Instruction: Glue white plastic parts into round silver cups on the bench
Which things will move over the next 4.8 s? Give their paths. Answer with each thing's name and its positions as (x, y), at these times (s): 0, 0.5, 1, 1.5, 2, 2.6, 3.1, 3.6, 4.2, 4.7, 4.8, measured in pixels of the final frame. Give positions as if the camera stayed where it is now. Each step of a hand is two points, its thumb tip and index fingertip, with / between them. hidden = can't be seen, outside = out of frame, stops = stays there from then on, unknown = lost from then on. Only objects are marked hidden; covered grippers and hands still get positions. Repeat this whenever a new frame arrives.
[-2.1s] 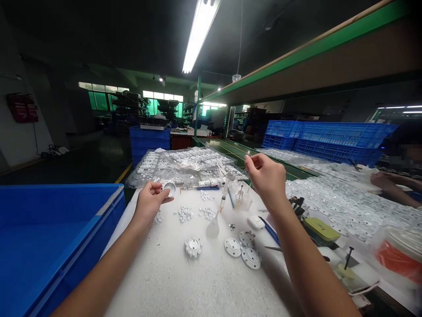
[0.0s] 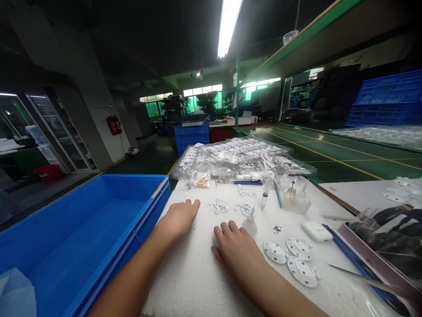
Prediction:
round silver cup with white parts attached: (214, 238) (204, 237) (208, 235) (205, 237) stops
round silver cup with holes: (275, 253) (275, 253) (275, 253) (276, 255) (255, 230) (230, 199) (228, 211) (205, 233) (214, 229) stops
left hand: (184, 220)/(196, 214) (192, 239)/(198, 224) (201, 224)/(208, 229) (274, 274)/(278, 242) unknown
right hand: (218, 245)/(218, 240) (209, 250)/(201, 232) (208, 255)/(207, 264) unknown

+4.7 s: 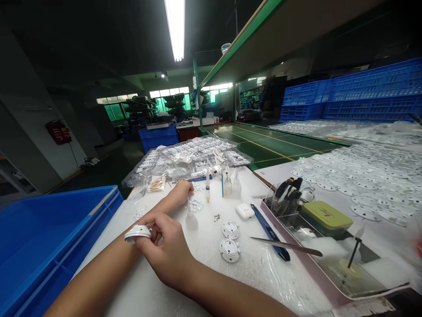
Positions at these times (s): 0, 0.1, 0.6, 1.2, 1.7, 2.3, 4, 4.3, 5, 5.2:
round silver cup with holes: (138, 233) (139, 233) (150, 209) (138, 209) (135, 210) (136, 208) (134, 205) (131, 202) (127, 198) (128, 196)
small white plastic part: hidden hidden (154, 178) (152, 203) (149, 204) (151, 201) hidden hidden (143, 191) (143, 189)
left hand: (194, 192)/(192, 194) (190, 191)/(191, 192) (154, 181)/(156, 178) (150, 203)/(154, 204) (148, 201)/(154, 205) (148, 200)/(155, 202) (150, 209)/(150, 204) (147, 207)/(147, 199) (144, 201)/(143, 195) (144, 197)/(143, 190)
right hand: (136, 240)/(137, 230) (137, 237)/(138, 228) (159, 210)/(152, 203) (158, 210)/(161, 200) (159, 205)/(155, 201) (162, 203)/(156, 201) unknown

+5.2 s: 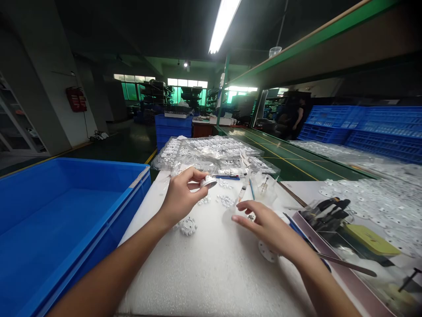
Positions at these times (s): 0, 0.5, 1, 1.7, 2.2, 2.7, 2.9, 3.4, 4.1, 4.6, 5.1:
round silver cup with holes: (209, 182) (206, 183) (210, 191) (212, 194) (211, 194) (211, 194) (211, 194) (211, 194) (195, 179) stops
translucent glue squeeze bottle: (229, 217) (236, 170) (243, 179) (254, 194) (254, 193) (253, 193) (252, 193) (252, 194) (232, 181) (214, 211) (214, 214)
left hand: (210, 186)/(208, 179) (208, 179)/(202, 177) (212, 186)/(210, 184) (215, 190)/(214, 188) (214, 191)/(215, 188) (214, 191)/(215, 188) (214, 191)/(216, 190) (214, 191)/(216, 190) (197, 177)/(196, 176) (195, 177)/(193, 176) (194, 177)/(193, 175)
right hand: (237, 213)/(238, 209) (237, 169)/(238, 175) unknown

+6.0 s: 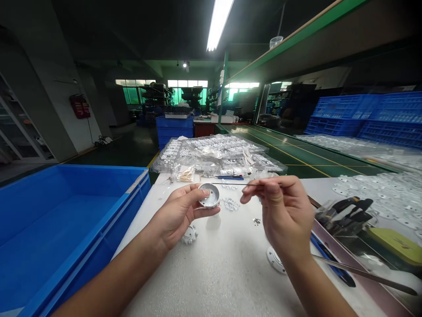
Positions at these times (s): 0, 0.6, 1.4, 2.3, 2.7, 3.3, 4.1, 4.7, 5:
round silver cup with holes: (209, 195) (210, 198) (207, 195) (212, 193) (222, 208) (222, 207) (261, 178) (259, 179) (243, 188)
thin metal pick: (239, 184) (243, 189) (285, 180) hidden hidden hidden hidden hidden hidden
small white plastic part: hidden hidden hidden (210, 186) (227, 203) (223, 201) hidden hidden hidden
left hand: (209, 190)/(210, 187) (211, 192)/(211, 190) (209, 190)/(209, 187) (215, 193)/(206, 189) (219, 211)/(228, 208) (222, 209)/(225, 203) (216, 202)/(220, 204) (226, 200)/(224, 200) (212, 168)/(210, 167)
right hand: (269, 182)/(265, 185) (256, 191)/(255, 192) (295, 170)/(294, 174) (223, 203)/(221, 192) (230, 208)/(228, 203) (233, 207)/(228, 207) (266, 175)/(264, 185) (266, 178)/(263, 184) (254, 189)/(249, 190)

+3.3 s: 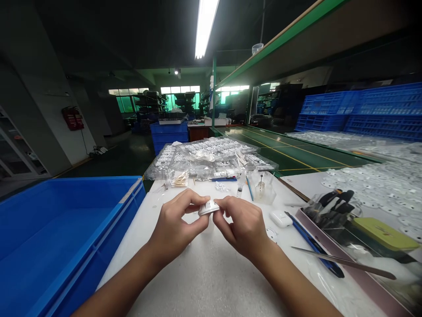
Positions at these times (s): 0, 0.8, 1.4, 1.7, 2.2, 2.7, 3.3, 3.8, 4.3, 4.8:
round silver cup with holes: (209, 209) (247, 178) (245, 179) (230, 189) (231, 187) (217, 201) (219, 200) (215, 203) stops
small white plastic part: hidden hidden hidden (200, 172) (192, 181) (214, 198) (215, 197) (213, 197) stops
left hand: (209, 211)/(211, 205) (208, 205)/(212, 206) (219, 202)/(217, 202) (199, 172)/(199, 171) (191, 185)/(192, 183) (212, 201)/(213, 197) (212, 205)/(216, 199) (214, 212)/(215, 200) (208, 201)/(212, 199) (213, 211)/(213, 198)
right hand: (220, 208)/(215, 208) (250, 175)/(250, 185) (251, 177)/(249, 184) (239, 190)/(236, 190) (237, 187)/(235, 191) (222, 200)/(219, 196) (223, 200)/(221, 198) (219, 200)/(218, 205) stops

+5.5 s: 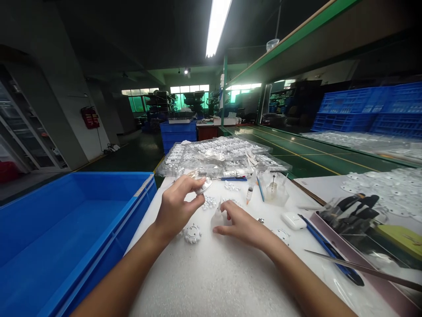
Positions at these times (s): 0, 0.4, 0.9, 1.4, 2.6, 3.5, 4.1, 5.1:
round silver cup with holes: (203, 186) (205, 189) (216, 198) (215, 200) (216, 202) (212, 199) (217, 203) (216, 205)
translucent glue squeeze bottle: (218, 219) (247, 182) (248, 187) (278, 190) (239, 192) (273, 205) (264, 204) (262, 206)
left hand: (198, 192)/(205, 186) (208, 189)/(201, 185) (214, 206)/(216, 193) (217, 201)/(213, 191) (211, 208)/(219, 200) (215, 198)/(209, 194) (218, 205)/(214, 198) (219, 205)/(214, 199)
right hand: (215, 227)/(219, 214) (238, 188)/(235, 182) (244, 189)/(246, 179) (273, 187)/(275, 177) (233, 192)/(240, 189) (266, 196)/(270, 191) (258, 196)/(260, 192) (259, 196)/(260, 193)

